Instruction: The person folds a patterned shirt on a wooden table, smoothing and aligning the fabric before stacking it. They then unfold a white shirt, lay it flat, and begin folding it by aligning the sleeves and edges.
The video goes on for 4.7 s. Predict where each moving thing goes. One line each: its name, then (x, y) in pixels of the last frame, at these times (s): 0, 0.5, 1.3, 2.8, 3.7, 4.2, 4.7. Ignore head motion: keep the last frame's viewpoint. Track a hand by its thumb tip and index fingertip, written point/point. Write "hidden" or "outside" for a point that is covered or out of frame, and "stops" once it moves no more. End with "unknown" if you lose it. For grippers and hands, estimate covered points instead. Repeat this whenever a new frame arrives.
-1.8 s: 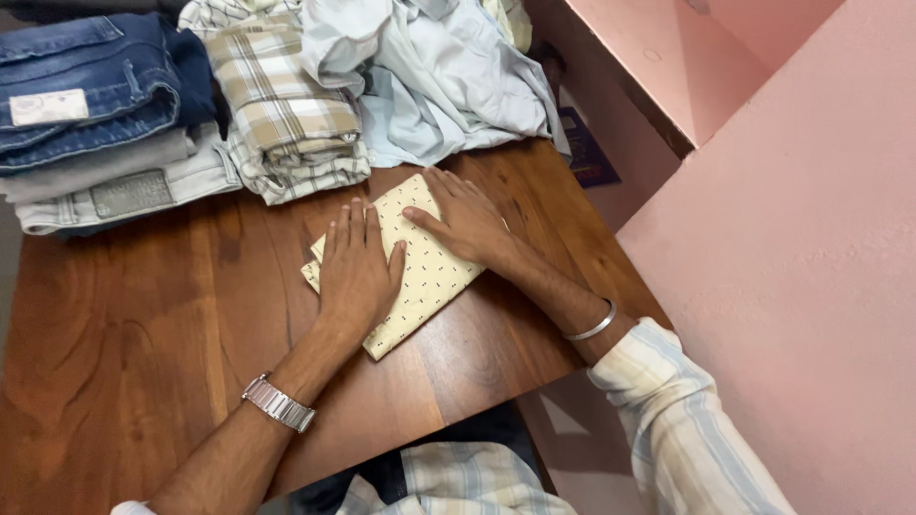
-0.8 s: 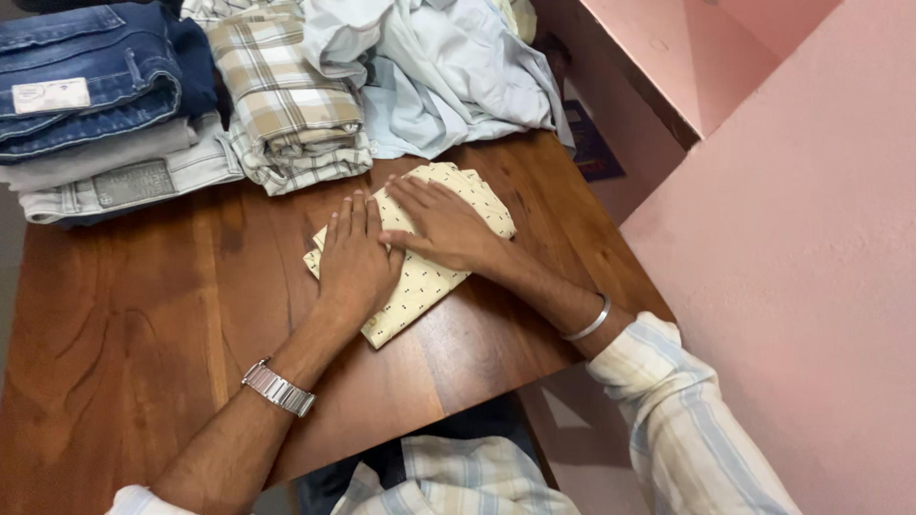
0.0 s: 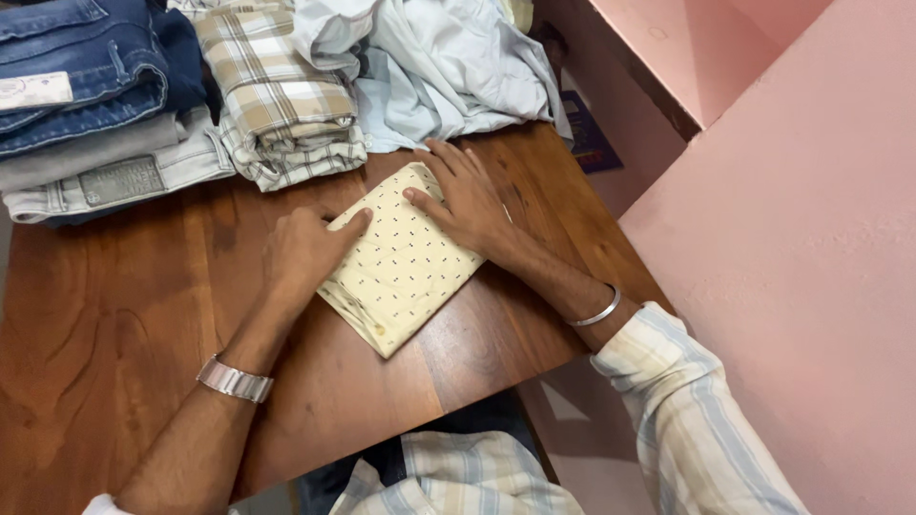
cream patterned shirt: (404, 255) (380, 228) (390, 212) (277, 35) (273, 52) stops
pale blue-white button-up shirt: (432, 67) (432, 67) (432, 67) (432, 67) (432, 67) (454, 57) (492, 86)
left hand: (368, 217)/(340, 227) (352, 203)/(339, 196) (392, 220)/(371, 182) (188, 3)/outside (351, 28)/outside (365, 9)/(368, 12) unknown
right hand: (410, 194)/(421, 151) (434, 164)/(438, 134) (401, 211)/(386, 171) (460, 146)/(446, 162) (417, 180)/(415, 177) (429, 165)/(427, 155) (482, 97)/(526, 44)

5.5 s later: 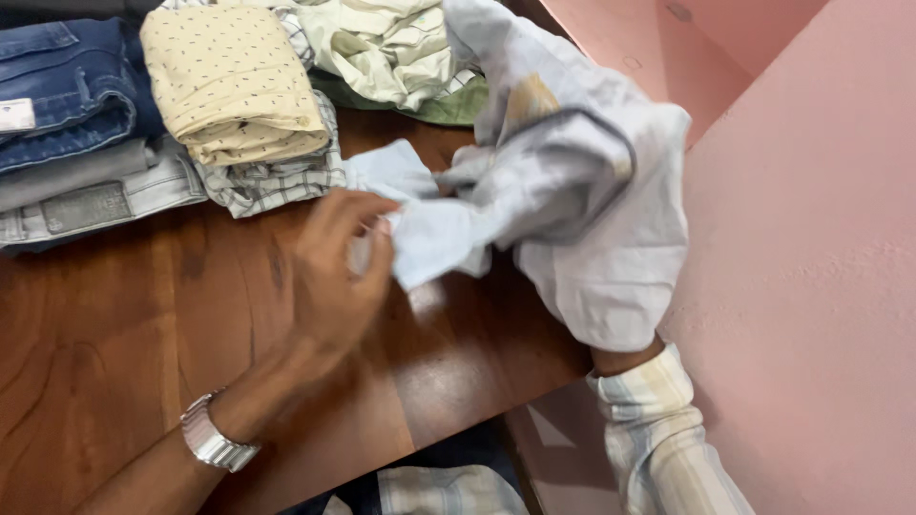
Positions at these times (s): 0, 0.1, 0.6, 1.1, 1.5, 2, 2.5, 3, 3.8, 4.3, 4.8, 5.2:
pale blue-white button-up shirt: (565, 193) (552, 203) (367, 383) (294, 314) (345, 325) (351, 327) (324, 330) (444, 286) (423, 306) (398, 294) (334, 271) (346, 270)
left hand: (391, 228)/(395, 211) (364, 216)/(361, 195) (304, 301)/(336, 279) (220, 209)/(230, 168) (242, 225)/(251, 184) (246, 228)/(268, 192) (159, 201)/(176, 182) (172, 216)/(192, 194) (394, 320)/(410, 308) (277, 242)/(275, 240) outside (384, 318)/(380, 273)
right hand: (516, 282)/(513, 206) (512, 331)/(492, 255) (434, 438)/(385, 393) (370, 385)/(339, 334) (367, 306)/(354, 245) (378, 300)/(366, 243) (385, 274)/(375, 212) (522, 134)/(525, 124) (455, 169)/(444, 151) (500, 148)/(494, 131) (516, 138)/(509, 123) (481, 159)/(482, 133)

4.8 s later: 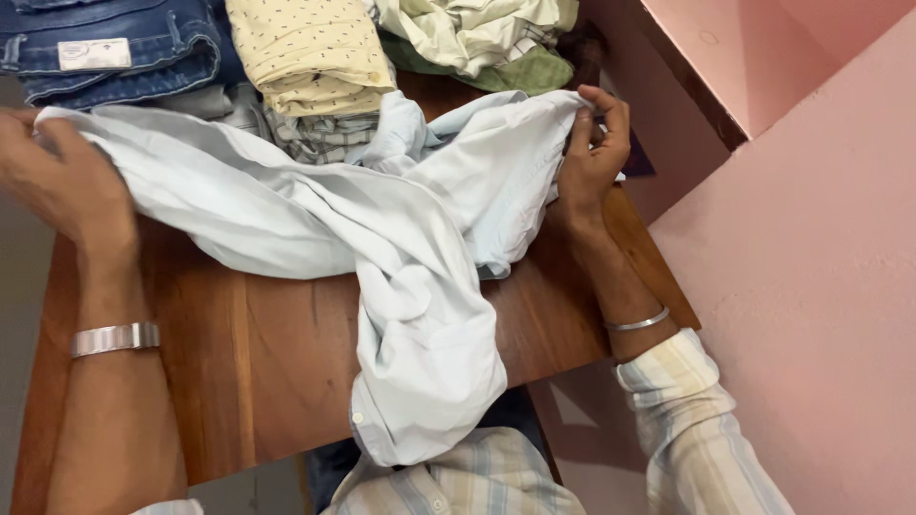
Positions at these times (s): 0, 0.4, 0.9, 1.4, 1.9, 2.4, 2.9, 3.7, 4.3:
pale blue-white button-up shirt: (394, 229) (398, 232) (392, 253) (408, 269) (390, 287) (374, 272) (374, 283) (383, 291) (509, 105)
left hand: (57, 127)/(68, 119) (442, 277)/(442, 233) (308, 149)/(330, 171) (422, 248)/(407, 227) (437, 233)/(420, 184) (284, 152)/(326, 127) (336, 172)/(364, 177) (351, 195)/(408, 176) (521, 278)/(502, 223)
right hand: (583, 107)/(578, 91) (543, 128)/(548, 101) (537, 133)/(543, 110) (588, 111)/(596, 83) (459, 216)/(437, 185) (471, 186)/(499, 117) (448, 214)/(467, 137) (466, 184)/(468, 152) (365, 226)/(323, 178)

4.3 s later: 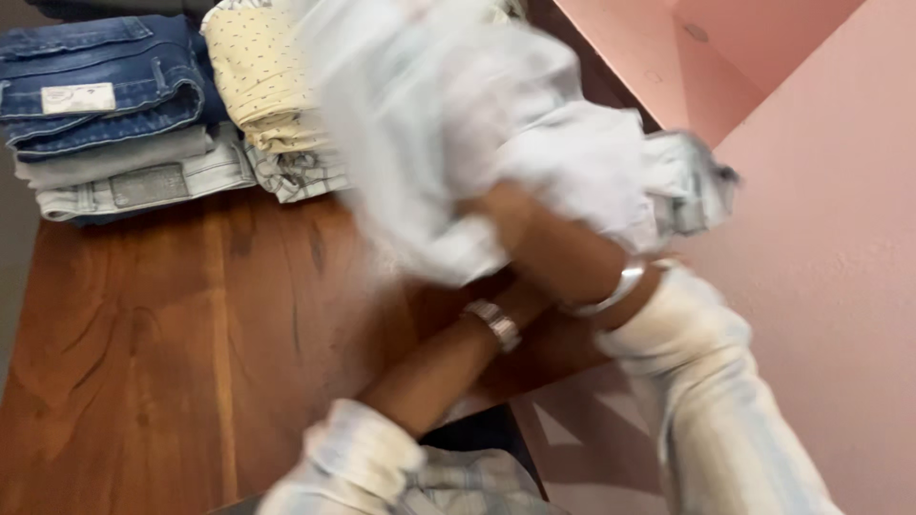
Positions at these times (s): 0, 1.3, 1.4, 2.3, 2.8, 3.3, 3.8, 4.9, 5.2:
pale blue-white button-up shirt: (487, 136) (379, 287) (381, 287) (393, 308) (390, 302) (380, 309) (390, 290) (382, 271) (373, 283)
left hand: (504, 295)/(485, 244) (274, 303)/(271, 301) (265, 298)/(270, 304) (406, 226)/(408, 223) (373, 248)/(370, 229) (362, 279)/(367, 222) (305, 177)/(297, 168) (181, 155)/(181, 159) (228, 174)/(212, 167)
right hand: (355, 248)/(316, 204) (532, 234)/(536, 199) (530, 224)/(538, 201) (501, 187)/(496, 160) (558, 154)/(549, 142) (495, 254)/(467, 237) (517, 217)/(504, 183) (614, 96)/(614, 84) (583, 132)/(574, 120)

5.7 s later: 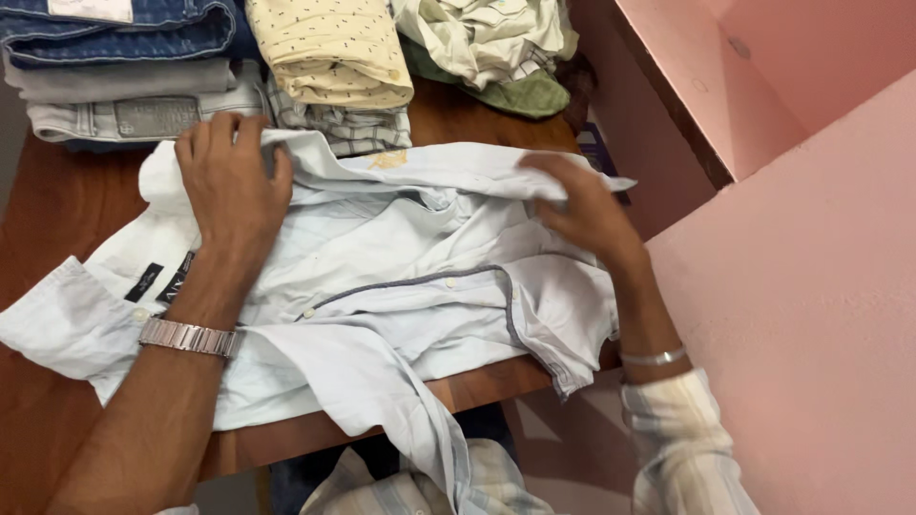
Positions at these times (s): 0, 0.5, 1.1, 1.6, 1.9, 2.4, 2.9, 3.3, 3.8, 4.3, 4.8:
pale blue-white button-up shirt: (365, 272) (364, 293) (381, 288) (376, 304) (361, 286) (383, 286) (368, 287) (382, 285) (388, 305) (389, 308) (378, 308)
left hand: (281, 153)/(259, 128) (273, 165)/(249, 132) (235, 143)/(216, 109) (345, 275)/(335, 235) (311, 250)/(276, 192) (239, 156)/(237, 127) (224, 202)/(197, 178) (209, 190)/(181, 171) (245, 218)/(228, 252) (283, 218)/(266, 203) (295, 172)/(287, 164)
right hand: (537, 205)/(522, 168) (601, 408)/(582, 390) (508, 215)/(542, 177) (517, 188)/(545, 169) (532, 183)/(559, 165) (573, 141)/(595, 125) (600, 124)/(611, 110) (718, 135)/(672, 101) (681, 135)/(622, 126) (691, 148)/(640, 142) (645, 129)/(591, 148)

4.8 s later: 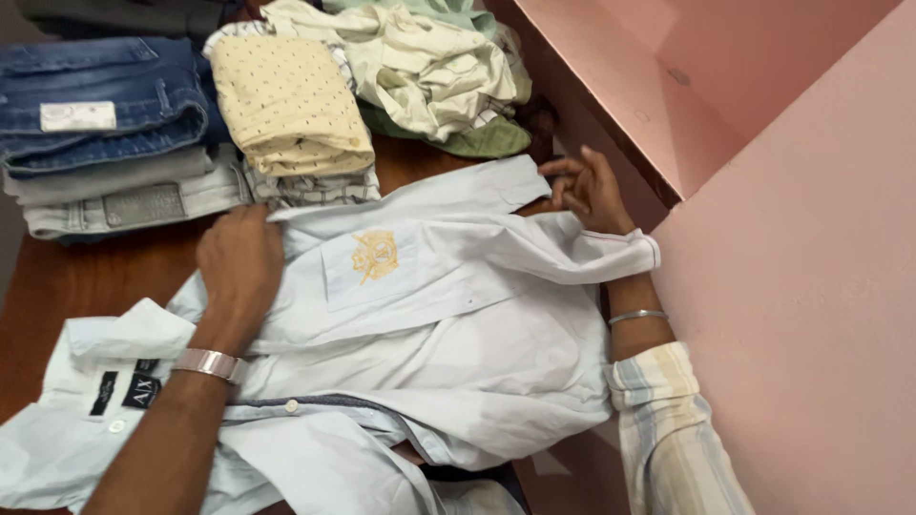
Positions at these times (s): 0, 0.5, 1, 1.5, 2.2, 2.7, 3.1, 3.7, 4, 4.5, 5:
left hand: (275, 229)/(268, 222) (238, 199)/(236, 192) (210, 192)/(191, 168) (366, 277)/(354, 256) (365, 289)/(347, 242) (370, 288)/(354, 251) (376, 287)/(347, 236) (365, 294)/(342, 245) (385, 324)/(374, 270) (338, 261)/(329, 254) (364, 277)/(372, 247)
right hand: (589, 149)/(545, 171) (540, 297)/(529, 267) (520, 257)/(526, 241) (535, 214)/(537, 211) (503, 212)/(503, 193) (469, 142)/(483, 103) (490, 216)/(523, 163) (555, 291)/(581, 237) (560, 285)/(589, 232) (584, 208)/(584, 203) (480, 256)/(472, 232)

